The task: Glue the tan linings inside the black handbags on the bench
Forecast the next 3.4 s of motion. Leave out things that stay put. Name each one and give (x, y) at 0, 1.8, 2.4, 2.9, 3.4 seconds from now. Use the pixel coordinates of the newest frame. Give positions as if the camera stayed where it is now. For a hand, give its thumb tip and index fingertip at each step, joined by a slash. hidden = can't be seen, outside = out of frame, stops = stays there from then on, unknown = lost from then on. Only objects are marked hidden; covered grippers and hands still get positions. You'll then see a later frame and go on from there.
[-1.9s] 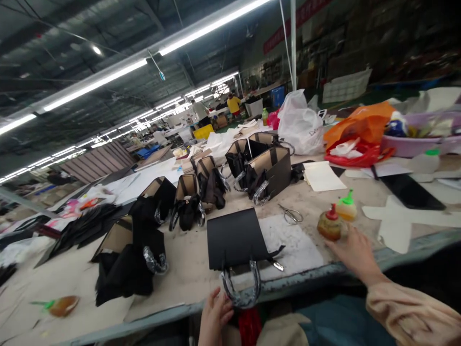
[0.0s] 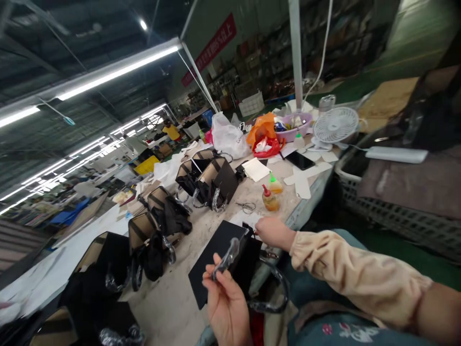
black handbag with plastic-wrapped handles: (225, 261) hidden (229, 266) (232, 267) (234, 270)

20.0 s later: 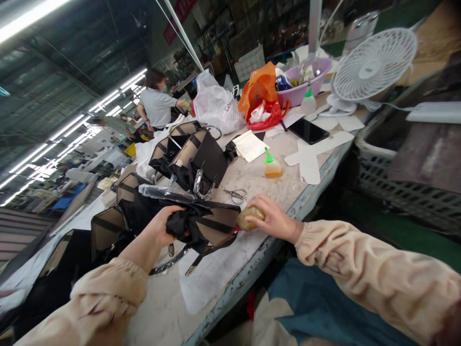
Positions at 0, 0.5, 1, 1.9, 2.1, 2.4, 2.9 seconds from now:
glue bottle with red nozzle: (250, 218) (252, 223) (253, 214) (251, 223) (250, 225) (253, 218) (253, 208)
right hand: (246, 218)/(247, 209) (248, 221)/(248, 215) (253, 215)/(251, 206) (251, 224)/(249, 216) (251, 226)/(249, 218) (253, 220)/(250, 213) (256, 213)/(250, 209)

